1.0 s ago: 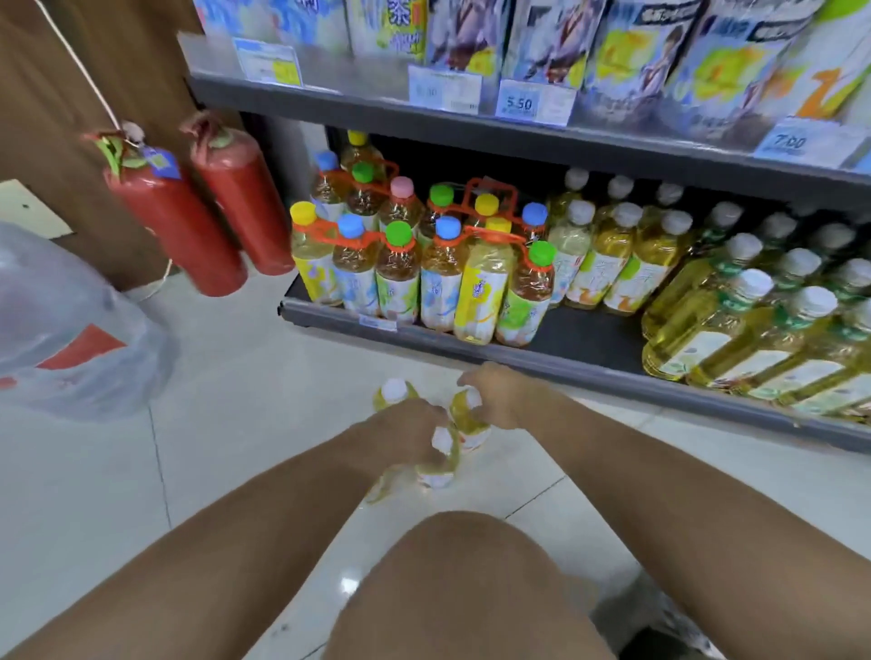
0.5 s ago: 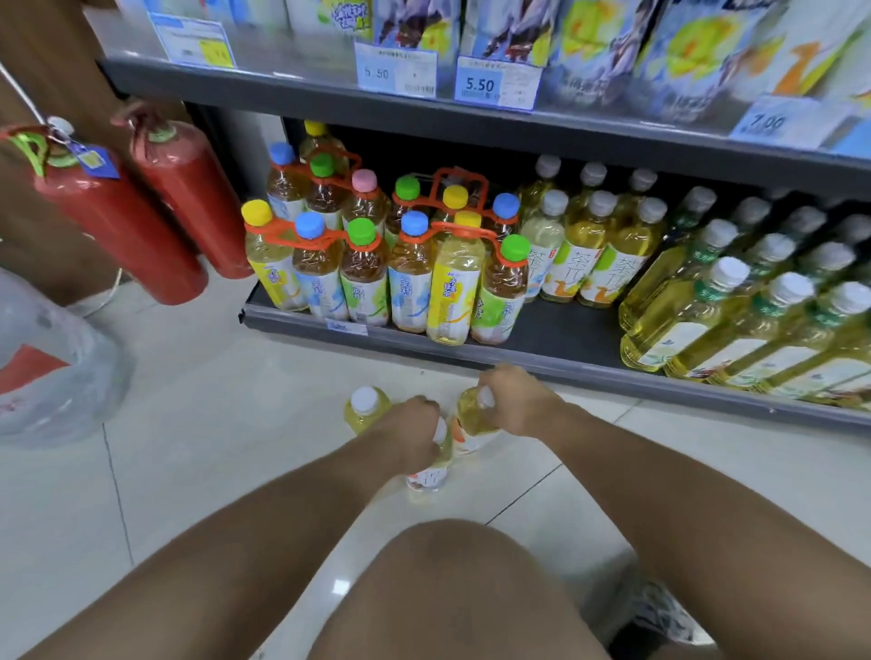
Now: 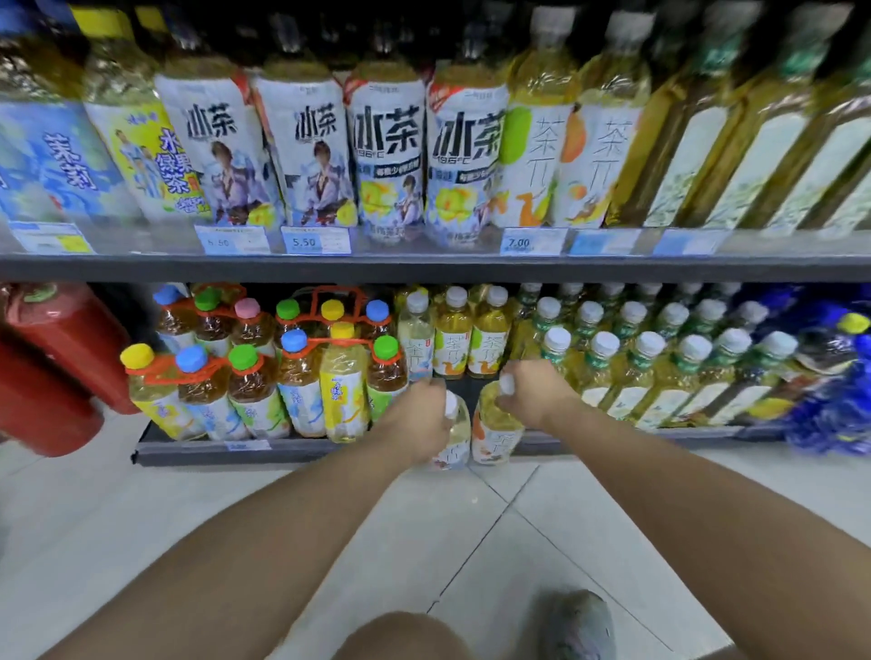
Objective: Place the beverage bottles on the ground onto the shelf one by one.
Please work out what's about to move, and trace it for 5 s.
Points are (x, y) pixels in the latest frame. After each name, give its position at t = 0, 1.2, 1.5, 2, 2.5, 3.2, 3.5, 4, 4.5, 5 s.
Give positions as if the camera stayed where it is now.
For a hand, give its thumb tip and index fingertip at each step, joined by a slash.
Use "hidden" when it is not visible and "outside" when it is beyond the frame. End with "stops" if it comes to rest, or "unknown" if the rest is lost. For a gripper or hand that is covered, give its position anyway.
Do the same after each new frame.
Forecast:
pale tea bottle with peach label: (452, 433) (461, 375) (461, 372) (465, 358) (467, 350) stops
yellow tea bottle with orange label: (497, 423) (501, 377) (503, 374) (504, 359) (506, 348) stops
yellow tea bottle with green-fruit label: hidden hidden hidden hidden hidden (220, 624) (217, 625) (347, 532) (460, 415) (475, 380)
pale tea bottle with peach label: (269, 523) (269, 523) (269, 523) (269, 523) (269, 523) (270, 540) (285, 537) (415, 496) (501, 401) (507, 391)
left hand: (448, 415)/(437, 395) (463, 402)/(434, 389) (466, 393)/(449, 381) (460, 390)/(452, 387) (334, 484)/(335, 481) (234, 615)/(211, 597) (224, 620)/(210, 608) (348, 500)/(329, 490) (466, 388)/(453, 371) (478, 359)/(468, 339)
right hand: (501, 400)/(507, 386) (493, 418)/(496, 415) (487, 398)/(482, 402) (484, 386)/(478, 392) (345, 466)/(344, 473) (258, 535)/(264, 507) (286, 528)/(298, 500) (408, 473)/(429, 452) (498, 372)/(519, 365) (516, 372)/(520, 354)

